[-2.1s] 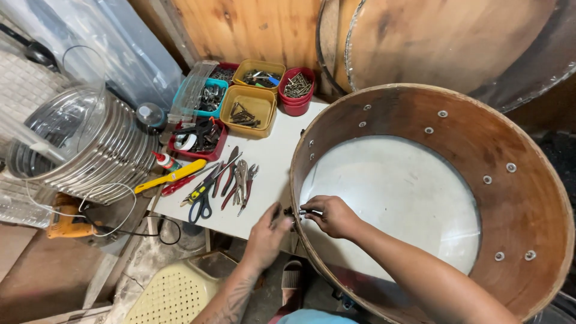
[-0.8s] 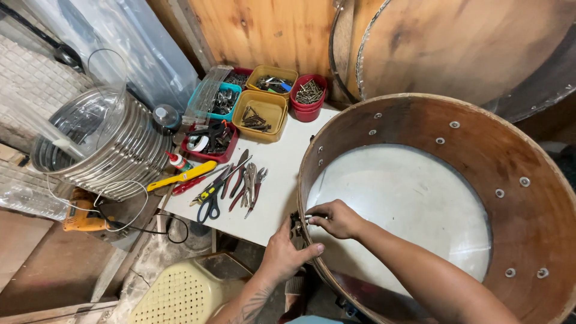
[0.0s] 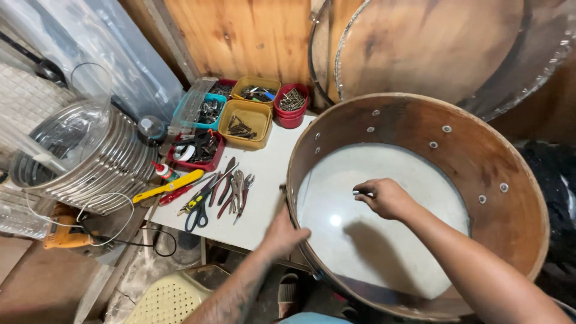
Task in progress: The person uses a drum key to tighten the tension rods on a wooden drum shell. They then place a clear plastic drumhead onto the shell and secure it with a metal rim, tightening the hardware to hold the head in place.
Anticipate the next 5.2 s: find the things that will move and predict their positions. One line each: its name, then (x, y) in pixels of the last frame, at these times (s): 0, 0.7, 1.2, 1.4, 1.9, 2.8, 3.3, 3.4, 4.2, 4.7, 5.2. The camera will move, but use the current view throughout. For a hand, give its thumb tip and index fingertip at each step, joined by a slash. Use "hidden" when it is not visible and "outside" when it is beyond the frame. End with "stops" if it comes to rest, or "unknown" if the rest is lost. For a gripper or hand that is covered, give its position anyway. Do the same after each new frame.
wooden drum shell: (417, 207) (405, 199) (403, 196) (405, 197) (407, 196) (405, 199) (417, 208) (417, 209) (414, 197) stops
metal drum key wrench: (362, 193) (318, 205) (297, 203) (296, 195) (295, 199) (337, 196) (348, 200) (332, 202) (303, 186) (301, 190) (302, 207)
left hand: (313, 238)/(298, 213) (298, 164)/(295, 148) (277, 197)/(266, 191) (288, 217)/(270, 200) (303, 225)/(272, 201) (306, 236)/(293, 219) (299, 177)/(305, 158) (303, 152)/(301, 140) (304, 222)/(274, 192) stops
right hand: (358, 197)/(355, 190) (313, 208)/(312, 202) (294, 206)/(292, 201) (297, 204)/(291, 196) (305, 207)/(288, 199) (328, 196)/(329, 194) (343, 207)/(342, 201) (327, 207)/(327, 200) (303, 198)/(297, 195) (304, 201)/(295, 194) (295, 198)/(301, 205)

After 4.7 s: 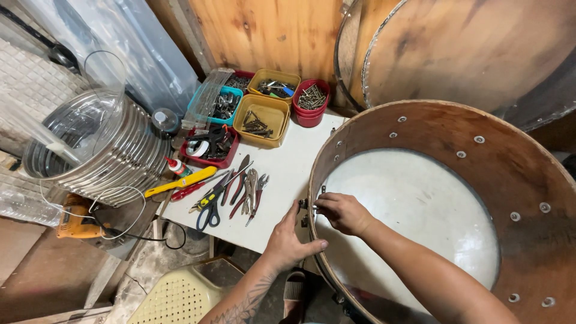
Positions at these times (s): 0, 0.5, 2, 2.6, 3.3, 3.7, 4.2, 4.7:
wooden drum shell: (448, 221) (449, 221) (456, 228) (453, 224) (456, 225) (457, 226) (455, 234) (453, 228)
metal drum key wrench: (320, 199) (321, 217) (327, 210) (325, 199) (327, 221) (357, 217) (361, 211) (327, 211)
left hand: (326, 243)/(292, 201) (326, 242)/(293, 200) (303, 196)/(295, 185) (330, 233)/(298, 199) (330, 233)/(298, 198) (333, 252)/(316, 211) (329, 171)/(334, 147) (300, 209)/(291, 199)
right hand: (323, 211)/(314, 203) (314, 207)/(320, 215) (325, 212)/(321, 204) (326, 210)/(319, 200) (320, 204)/(325, 213) (351, 207)/(352, 209) (354, 214)/(353, 206) (325, 213)/(321, 207)

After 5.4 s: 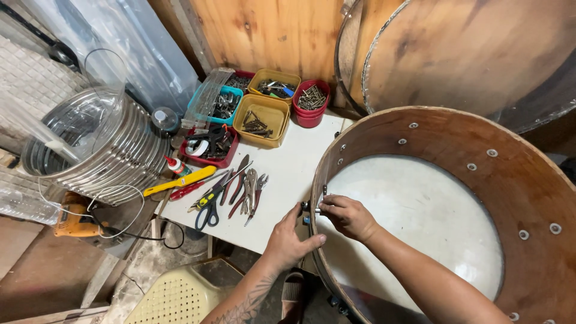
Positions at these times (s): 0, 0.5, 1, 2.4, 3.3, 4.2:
wooden drum shell: (450, 227) (450, 224) (449, 221) (462, 241) (455, 230) (452, 221)
metal drum key wrench: (322, 202) (324, 202) (324, 202) (402, 204) (332, 208) (332, 211)
left hand: (325, 236)/(297, 202) (325, 237)/(298, 203) (326, 239)/(298, 204) (333, 226)/(323, 183) (317, 224)/(302, 198) (331, 238)/(303, 199)
right hand: (324, 213)/(320, 206) (323, 215)/(319, 205) (323, 213)/(318, 204) (396, 204)/(393, 204) (330, 211)/(325, 205) (326, 211)/(325, 207)

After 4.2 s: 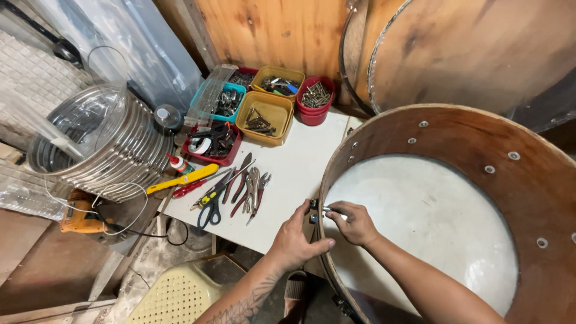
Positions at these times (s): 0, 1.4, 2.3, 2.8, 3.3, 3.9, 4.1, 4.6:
wooden drum shell: (459, 227) (459, 231) (442, 218) (440, 212) stops
metal drum key wrench: (335, 212) (374, 218) (322, 203) (319, 195) (317, 201) (317, 201) (317, 202) (320, 206)
left hand: (332, 242)/(305, 200) (331, 231)/(317, 183) (299, 204)/(287, 185) (319, 230)/(291, 192) stops
right hand: (328, 213)/(328, 208) (365, 213)/(368, 216) (319, 203)/(316, 198) (324, 203)/(316, 193) (315, 206)/(313, 196) stops

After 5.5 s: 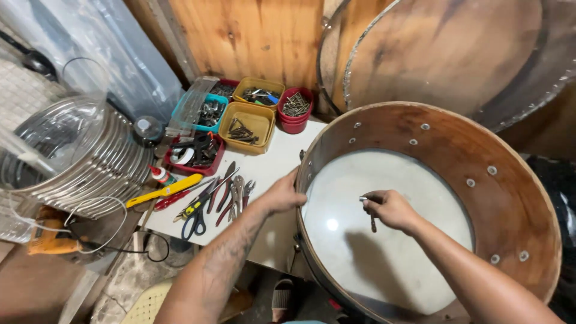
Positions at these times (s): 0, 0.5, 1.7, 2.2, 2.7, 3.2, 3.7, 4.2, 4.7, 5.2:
metal drum key wrench: (371, 208) (320, 203) (315, 216) (321, 218) (311, 204) (311, 194) (311, 213) (313, 215) (314, 213) (343, 217)
left hand: (306, 203)/(307, 168) (304, 166)/(292, 153) (318, 241)/(285, 197) (319, 244)/(285, 204) (319, 244)/(286, 203) (319, 245)/(285, 203) (319, 243)/(285, 202) (320, 246)/(286, 204) (320, 246)/(285, 202) (294, 212)/(294, 194)
right hand: (363, 203)/(363, 199) (316, 208)/(313, 201) (308, 200)/(307, 210) (309, 203)/(311, 205) (310, 207)/(305, 201) (309, 207)/(304, 203) (306, 207)/(303, 203) (305, 201)/(308, 197) (304, 201)/(306, 199) (332, 203)/(333, 199)

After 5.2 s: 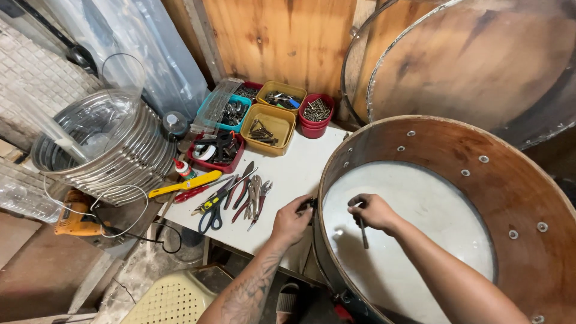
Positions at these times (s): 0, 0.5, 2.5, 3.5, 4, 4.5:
wooden drum shell: (450, 229) (450, 235) (411, 224) (420, 248) (418, 230) (428, 230)
metal drum key wrench: (361, 223) (397, 225) (264, 250) (272, 224) stops
clear plastic drumhead: (479, 66) (479, 66) (479, 66) (462, 42) (494, 50) (513, 53)
left hand: (312, 214)/(313, 198) (331, 233)/(306, 224) (250, 247)/(255, 252) (383, 96)/(382, 76) (419, 40)/(421, 16) (435, 5)/(437, 4)
right hand: (349, 210)/(350, 206) (388, 223)/(387, 216) (409, 276)/(411, 249) outside outside outside

